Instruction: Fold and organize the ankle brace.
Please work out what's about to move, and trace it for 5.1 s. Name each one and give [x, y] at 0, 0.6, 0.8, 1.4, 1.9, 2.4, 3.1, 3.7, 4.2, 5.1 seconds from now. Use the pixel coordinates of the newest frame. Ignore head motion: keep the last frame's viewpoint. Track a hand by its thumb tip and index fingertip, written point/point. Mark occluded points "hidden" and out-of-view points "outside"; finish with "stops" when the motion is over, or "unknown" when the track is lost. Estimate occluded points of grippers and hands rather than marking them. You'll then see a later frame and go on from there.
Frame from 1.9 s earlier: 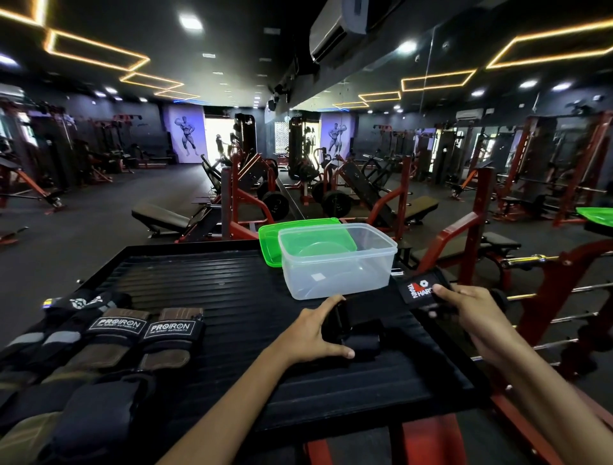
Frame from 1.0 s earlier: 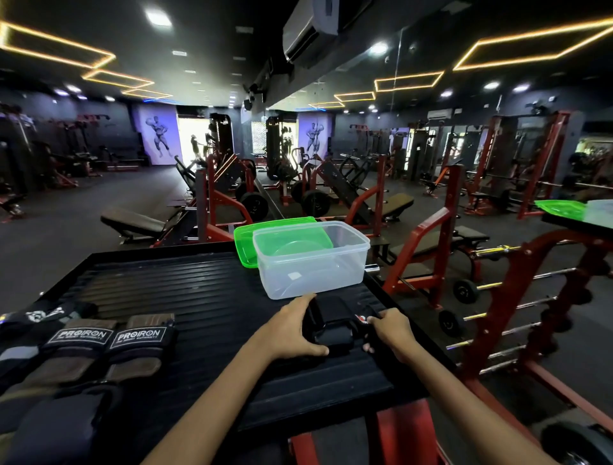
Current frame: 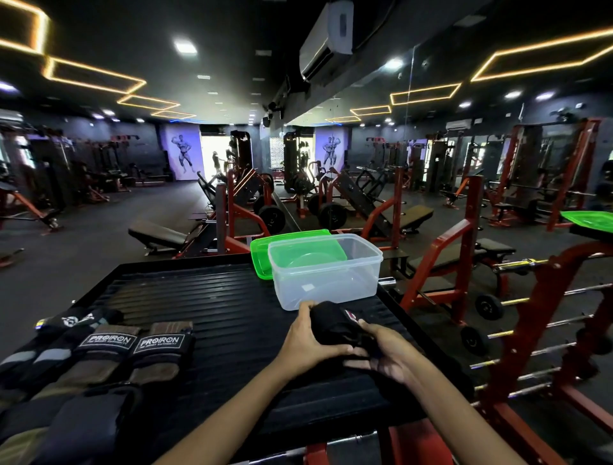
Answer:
black ankle brace with red and white logo: [337, 327] [326, 347] [314, 354] [283, 349] [272, 360] [250, 370] [165, 405] [166, 413] [163, 410] [180, 417]
left hand: [355, 353]/[327, 312] [316, 368]/[312, 355] [308, 362]/[300, 349] [295, 365]/[277, 344] [279, 366]/[264, 331] [258, 407]/[235, 341] [111, 373]/[121, 381] [104, 372]/[116, 384] [137, 369]/[134, 364] [285, 283]/[286, 272]
right hand: [355, 324]/[347, 330] [336, 333]/[332, 340] [325, 343]/[317, 342] [291, 360]/[275, 316] [273, 379]/[277, 360] [260, 412]/[248, 350] [176, 450]/[170, 358] [174, 459]/[169, 388] [169, 447]/[167, 369] [347, 278]/[346, 271]

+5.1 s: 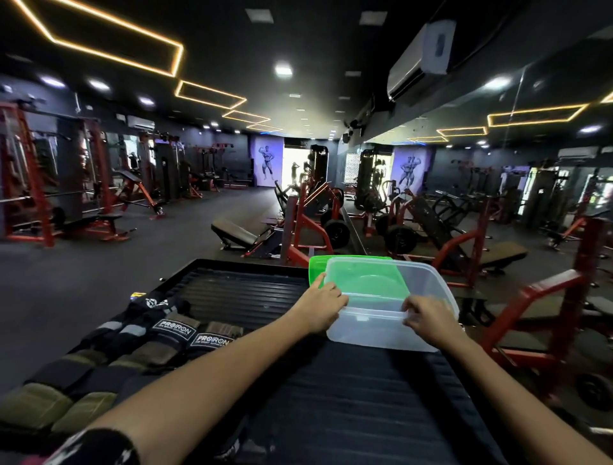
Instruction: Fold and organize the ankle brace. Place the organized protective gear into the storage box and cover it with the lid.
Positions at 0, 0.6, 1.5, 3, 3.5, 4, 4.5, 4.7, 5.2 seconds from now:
black ankle brace with red and white logo: [213, 427] [213, 427] [205, 409] [379, 308] [356, 331] stops
black rolled ankle brace: [142, 388] [142, 388] [143, 401] [332, 303] [326, 330] [325, 328] [327, 329] [327, 326] [316, 325]
clear plastic storage box: [388, 305] [370, 353] stops
left hand: [336, 310]/[339, 298] [278, 350]/[289, 329] [134, 451]/[165, 355] [330, 325]/[333, 285] [315, 348]/[319, 310] [319, 338]/[320, 305] [318, 343]/[326, 301] [327, 343]/[327, 301] [292, 312]/[293, 295]
right hand: [404, 318]/[404, 310] [392, 368]/[392, 356] [190, 463]/[211, 382] [376, 329]/[377, 286] [356, 353]/[360, 322] [356, 361]/[366, 321] [359, 353]/[357, 310] [350, 352]/[352, 304] [308, 324]/[311, 300]

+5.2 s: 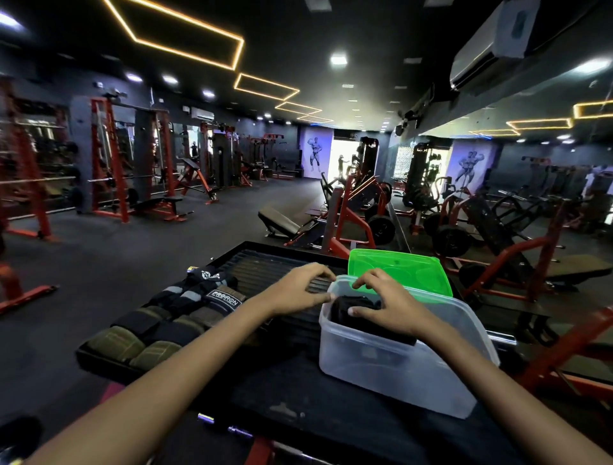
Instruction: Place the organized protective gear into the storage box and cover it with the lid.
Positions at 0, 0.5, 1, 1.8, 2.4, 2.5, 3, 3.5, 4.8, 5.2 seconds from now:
olive and black wrap: [129, 333] [134, 332] [139, 332] [158, 338] [164, 321] [199, 317] [357, 272] [350, 274] [400, 298] [434, 334]
olive and black wrap: [170, 342] [170, 342] [164, 341] [195, 342] [228, 336] [275, 341] [461, 302] [374, 324] [362, 331] hidden
left hand: [329, 296]/[331, 280] [160, 336]/[158, 332] [139, 314]/[122, 316] [165, 323]/[140, 329] [180, 317]/[170, 310] [215, 315]/[205, 302] [367, 270]/[348, 258] [357, 272]/[335, 263] [403, 289]/[394, 282] [377, 328]/[384, 336]
right hand: [344, 309]/[348, 287] [205, 355]/[215, 348] [150, 338]/[190, 350] [187, 332]/[211, 333] [225, 339]/[246, 328] [269, 340]/[285, 330] [453, 300]/[466, 282] [374, 350]/[373, 323] [406, 308]/[409, 278] [436, 358]/[423, 330]

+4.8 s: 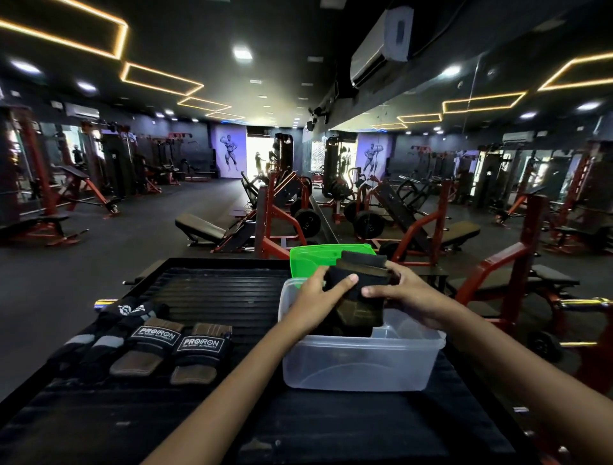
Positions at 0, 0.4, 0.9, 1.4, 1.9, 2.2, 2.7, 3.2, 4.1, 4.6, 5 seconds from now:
olive and black wrap: [357, 292] [390, 319] [388, 335] [381, 349] hidden hidden hidden hidden hidden hidden hidden
brown PROIRON wrap: [149, 345] [149, 345] [149, 345] [149, 345] [149, 345] [149, 345] [162, 345] [172, 358] [175, 304] [334, 280] [343, 290]
brown PROIRON wrap: [201, 352] [201, 352] [201, 352] [201, 352] [201, 352] [201, 352] [200, 351] [219, 338] [228, 301] [407, 280] [390, 324]
left hand: [359, 284]/[347, 277] [338, 326]/[345, 333] [339, 326]/[347, 328] [336, 322]/[341, 326] [257, 318]/[265, 300] [175, 340]/[177, 322] [163, 321]/[152, 305] [171, 328]/[170, 318] [193, 292]/[174, 282] [350, 272]/[327, 258] [355, 282]/[333, 270]
right hand: [365, 302]/[362, 271] [395, 342]/[379, 318] [386, 345]/[367, 336] [367, 335]/[370, 346] [300, 291]/[295, 295] [211, 328]/[215, 330] [194, 335]/[218, 338] [215, 326]/[242, 317] [231, 311]/[240, 276] [397, 281]/[409, 265] [382, 305]/[384, 291]

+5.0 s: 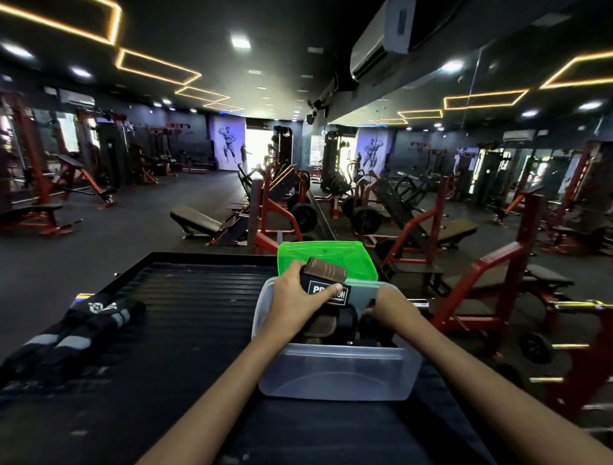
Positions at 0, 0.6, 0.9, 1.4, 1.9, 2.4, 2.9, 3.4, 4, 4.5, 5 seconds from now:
brown PROIRON wrap: [324, 292] [378, 287] [373, 300] [358, 303] [361, 307] [363, 317] [364, 315] stops
brown PROIRON wrap: [375, 328] [389, 329] stops
black wrist wrap with grey stripe: [38, 346] [38, 346] [38, 346] [38, 346] [38, 346] [38, 346] [38, 346] [38, 346] [38, 346] [38, 346] [50, 342]
left hand: [337, 284]/[315, 270] [349, 293]/[343, 283] [345, 331]/[350, 304] [338, 331]/[340, 301] [337, 331]/[339, 300] [337, 330]/[338, 302] [340, 332]/[339, 301] [351, 334]/[367, 315] [331, 300]/[334, 293] [138, 336]/[143, 329] [49, 341]/[39, 323]
right hand: [368, 307]/[370, 293] [368, 290]/[377, 282] [368, 301]/[394, 277] [354, 311]/[362, 311] [365, 313]/[369, 289] [374, 309]/[378, 285] [368, 328]/[373, 308] [403, 331]/[384, 308] [363, 307]/[354, 290] [145, 335]/[151, 330] [49, 339]/[82, 353]

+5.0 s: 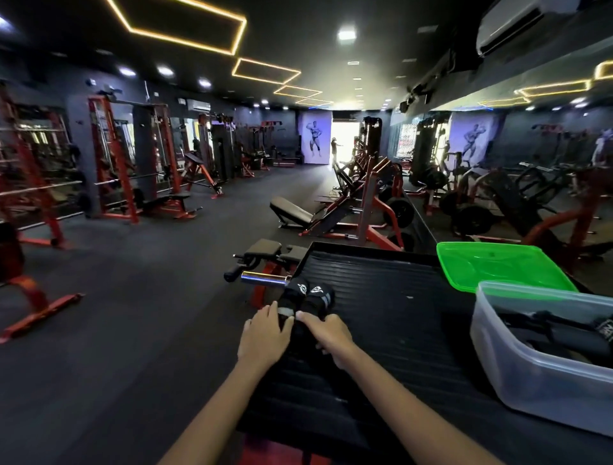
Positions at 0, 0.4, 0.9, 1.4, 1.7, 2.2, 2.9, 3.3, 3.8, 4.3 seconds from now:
black wrist wrap with grey stripe: [285, 314] [291, 321] [365, 322] [517, 291] [536, 277] [561, 325] [553, 333] [557, 333] [551, 330] [547, 338]
black wrist wrap with grey stripe: [306, 324] [314, 330] [433, 337] [585, 290] [571, 293] outside [602, 355] [606, 357] hidden hidden
left hand: [289, 314]/[274, 297] [300, 326]/[287, 303] [378, 332]/[352, 310] [535, 298]/[510, 282] [549, 296]/[522, 257] [559, 343]/[557, 300] [554, 343]/[553, 307] [549, 325]/[555, 307] [535, 320]/[534, 312] [529, 334]/[523, 316]
right hand: [297, 313]/[310, 328] [307, 323]/[306, 331] [427, 334]/[435, 343] [578, 287]/[579, 296] [590, 306]/[576, 283] outside outside outside/[604, 344] [587, 327]/[575, 315] [551, 339]/[544, 323]

